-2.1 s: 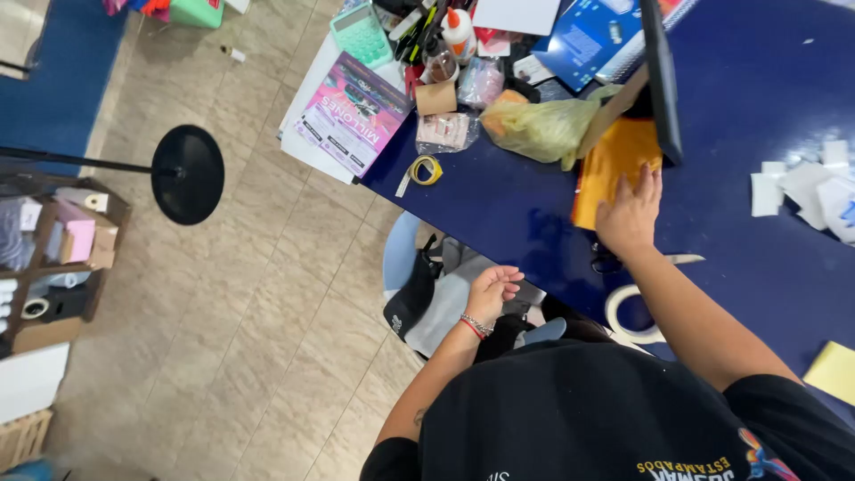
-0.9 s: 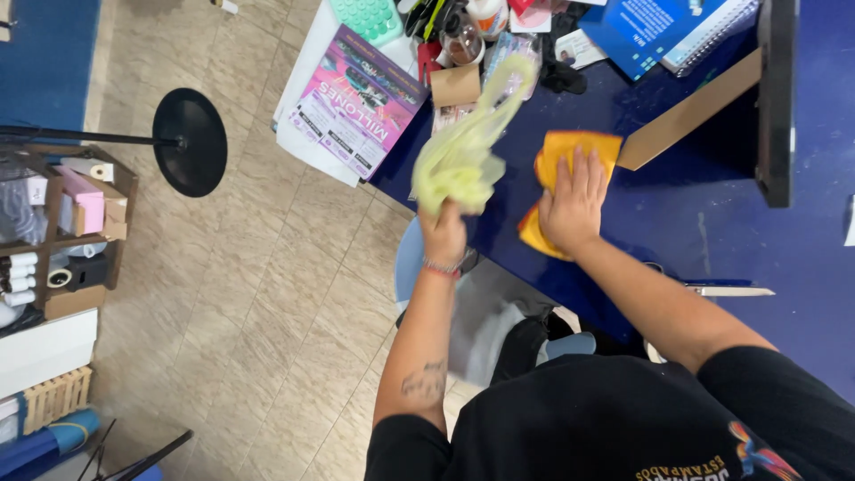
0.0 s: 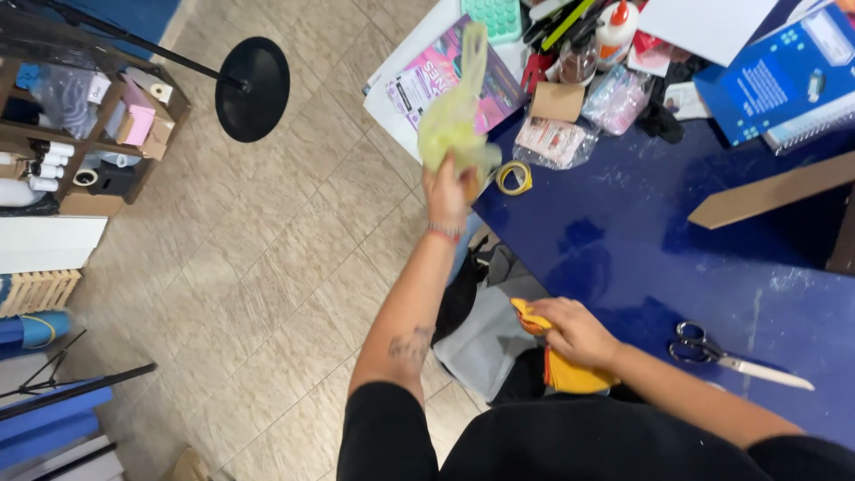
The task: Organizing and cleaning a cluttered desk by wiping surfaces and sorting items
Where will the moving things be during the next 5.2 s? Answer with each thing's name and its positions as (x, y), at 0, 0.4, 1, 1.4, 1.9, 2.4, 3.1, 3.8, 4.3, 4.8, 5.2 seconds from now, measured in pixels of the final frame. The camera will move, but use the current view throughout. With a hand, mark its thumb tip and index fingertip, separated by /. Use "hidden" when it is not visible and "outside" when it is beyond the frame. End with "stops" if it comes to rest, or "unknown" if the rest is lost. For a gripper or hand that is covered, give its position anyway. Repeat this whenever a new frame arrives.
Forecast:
yellow cleaning cloth: (564, 354) (605, 334) (625, 216) (553, 260) (602, 349) (619, 314) (625, 304) (613, 309) (610, 226) (537, 342) (578, 338)
yellow-green plastic bag: (457, 123) outside (521, 30) stops
small yellow cutter: hidden hidden hidden hidden hidden hidden (693, 151) (580, 261) (586, 340) (536, 400) hidden
left hand: (451, 151)/(446, 141) outside (548, 254)/(545, 240) (512, 322)/(518, 316) (525, 322)/(534, 311) (687, 142)/(686, 120) (679, 156)/(683, 154) (581, 248)/(588, 253) (577, 302)/(590, 343) (542, 364)/(560, 391) (500, 290)/(513, 285)
right hand: (547, 330)/(527, 315) (596, 309)/(580, 292) (635, 196)/(659, 170) (545, 249)/(536, 225) (600, 325)/(598, 301) (599, 303)/(609, 270) (607, 298)/(618, 265) (600, 301)/(608, 271) (614, 213)/(627, 186) (531, 342)/(518, 335) (589, 318)/(583, 296)

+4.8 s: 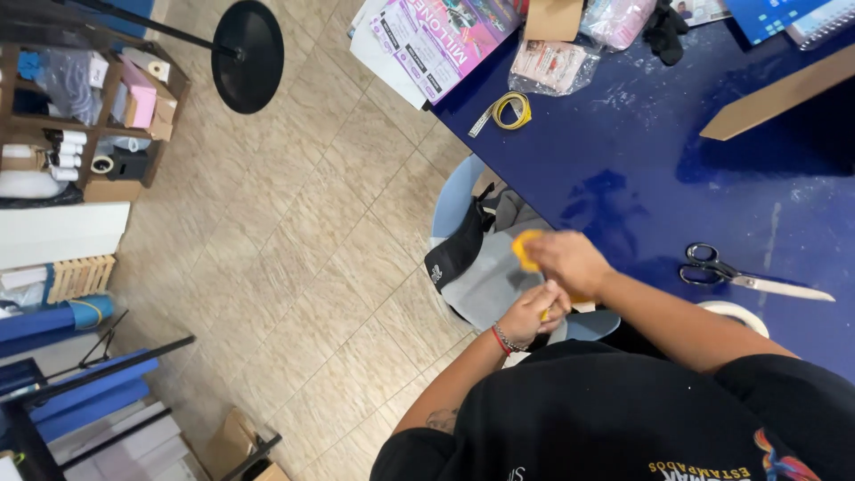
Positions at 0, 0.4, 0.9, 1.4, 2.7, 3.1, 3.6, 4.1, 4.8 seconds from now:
yellow cleaning cloth: (545, 262) (586, 254) (563, 146) (494, 107) (738, 430) (848, 438) (849, 388) (732, 273) outside
rolled yellow measuring tape: (510, 111) (510, 111) (513, 104) (456, 180) (507, 113) stops
black-handled scissors: (741, 279) (741, 279) (741, 279) hidden (767, 281) (716, 273) (727, 326) (593, 242) (554, 346)
roll of masking tape: (731, 325) (731, 325) (731, 325) (731, 325) (731, 325) (731, 325) (730, 336) (610, 258) (578, 289)
left hand: (551, 281)/(569, 305) (504, 211)/(517, 206) (498, 106)/(493, 102) (447, 179)/(444, 177) (728, 284)/(727, 261) (688, 272)/(663, 272) (730, 339)/(676, 322) (597, 262)/(583, 274) (570, 304)/(553, 315)
right hand: (539, 262)/(526, 256) (597, 228)/(589, 205) (547, 143)/(538, 111) (471, 103)/(467, 70) (763, 433)/(767, 410) outside (827, 370)/outside (675, 251)/(727, 218) outside/(799, 475)

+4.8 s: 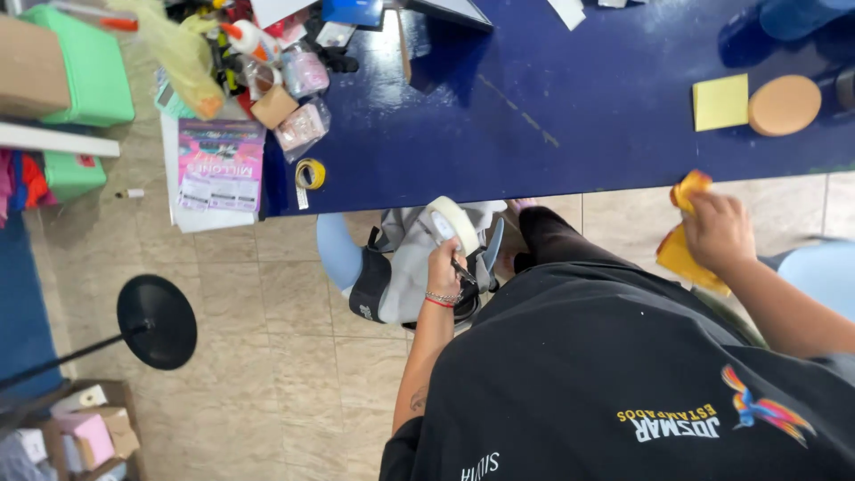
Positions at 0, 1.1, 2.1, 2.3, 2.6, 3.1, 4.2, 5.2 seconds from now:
yellow cleaning cloth: (695, 238) (567, 160) stops
black-handled scissors: (461, 271) (352, 445) (154, 450) (101, 418) (31, 360) outside outside outside
roll of masking tape: (452, 226) (367, 396) (159, 414) (105, 385) (49, 326) outside outside outside
left hand: (456, 240)/(454, 257) (383, 390)/(395, 397) (185, 412)/(211, 396) (140, 381)/(163, 372) (69, 324)/(94, 315) (1, 190)/(19, 197) outside outside
right hand: (685, 214)/(690, 195) (357, 415)/(357, 414) (126, 430)/(120, 446) (66, 406)/(47, 407) (19, 342)/(5, 333) outside outside outside

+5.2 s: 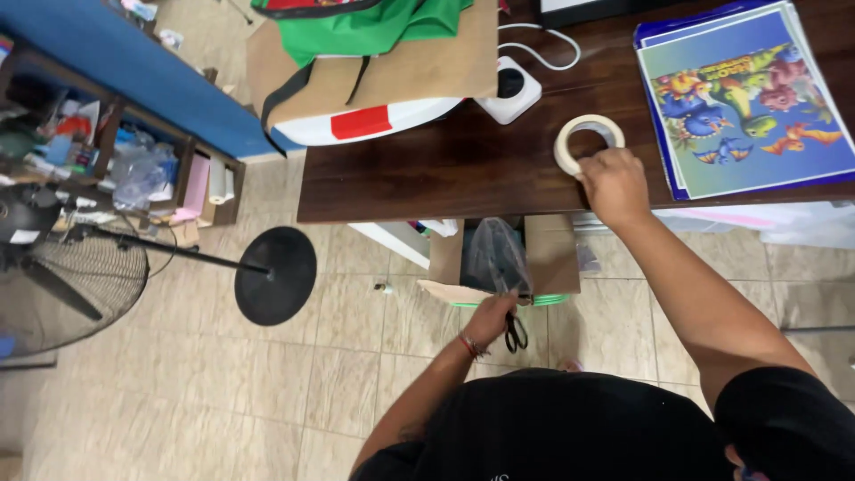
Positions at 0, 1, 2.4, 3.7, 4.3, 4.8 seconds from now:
black-handled scissors: (510, 314) (571, 151) hidden hidden hidden hidden
roll of masking tape: (589, 147) (626, 153) hidden hidden hidden hidden
left hand: (519, 298)/(516, 317) (581, 146)/(553, 146) outside outside outside outside
right hand: (577, 175)/(580, 167) outside outside outside outside outside

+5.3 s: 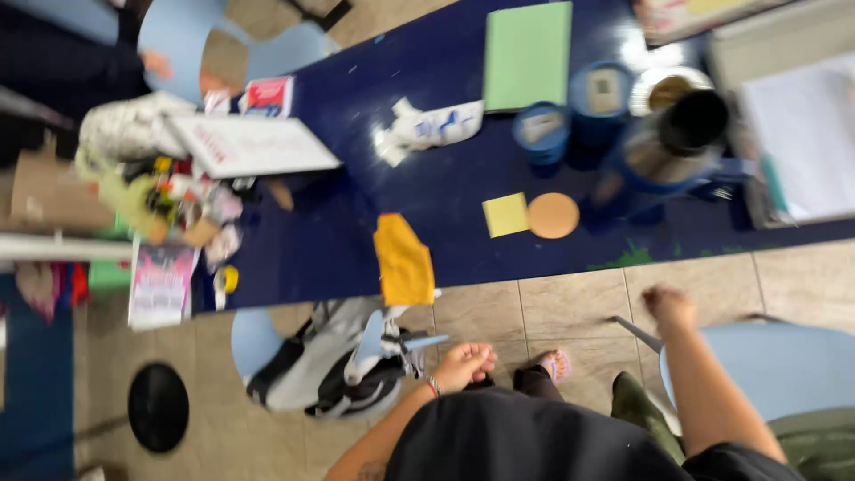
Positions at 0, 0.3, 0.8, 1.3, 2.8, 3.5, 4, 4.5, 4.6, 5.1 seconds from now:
yellow cleaning cloth: (403, 261) (403, 261) (403, 261) (369, 219) (347, 222) stops
black glove: hidden (246, 200) (246, 200) (246, 200) (234, 172) (240, 185) hidden hidden hidden hidden
white ID card: hidden (237, 183) (237, 183) (237, 183) (237, 183) (237, 183) (237, 183) (237, 183) (237, 183) (272, 190)
left hand: (486, 353)/(489, 353) (444, 312)/(444, 309) (408, 268)/(401, 254) (334, 216)/(322, 210) (261, 183)/(249, 174) (244, 196)/(246, 194) (149, 169)/(148, 157) (182, 164)/(189, 167) (245, 179)/(241, 178) (271, 203)/(263, 189)
right hand: (654, 313)/(656, 296) (496, 328)/(500, 329) (396, 286)/(392, 249) (382, 226)/(357, 204) (360, 225)/(340, 209) stops

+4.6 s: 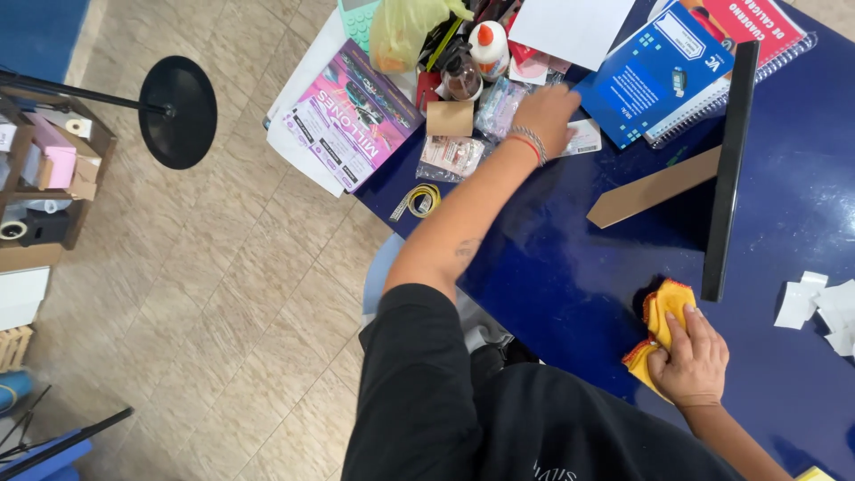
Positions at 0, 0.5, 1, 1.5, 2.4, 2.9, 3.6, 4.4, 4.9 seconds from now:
yellow cleaning cloth: (660, 334) (659, 340) (660, 337) (660, 337) (655, 338) (655, 335) (656, 340) (652, 355) outside
white ID card: (578, 138) (573, 151) (524, 138) (340, 114) stops
stack of blue and red notebooks: (681, 67) (681, 67) (681, 67) (681, 67) (684, 60) (694, 63) (684, 69) (486, 256) (387, 416)
left hand: (573, 123)/(569, 114) (551, 158)/(558, 130) (501, 149)/(506, 140) (346, 129)/(314, 119) (624, 84)/(581, 70) (644, 100)/(595, 78) (625, 106)/(609, 94) (458, 301)/(433, 289) (394, 445)/(382, 410)
right hand: (666, 348)/(670, 317) (667, 350)/(670, 317) (663, 347)/(666, 317) (663, 348)/(665, 317) (663, 350)/(666, 318) (661, 349)/(665, 316) (662, 350)/(666, 318) (645, 345)/(658, 318) (380, 444)/(396, 413)

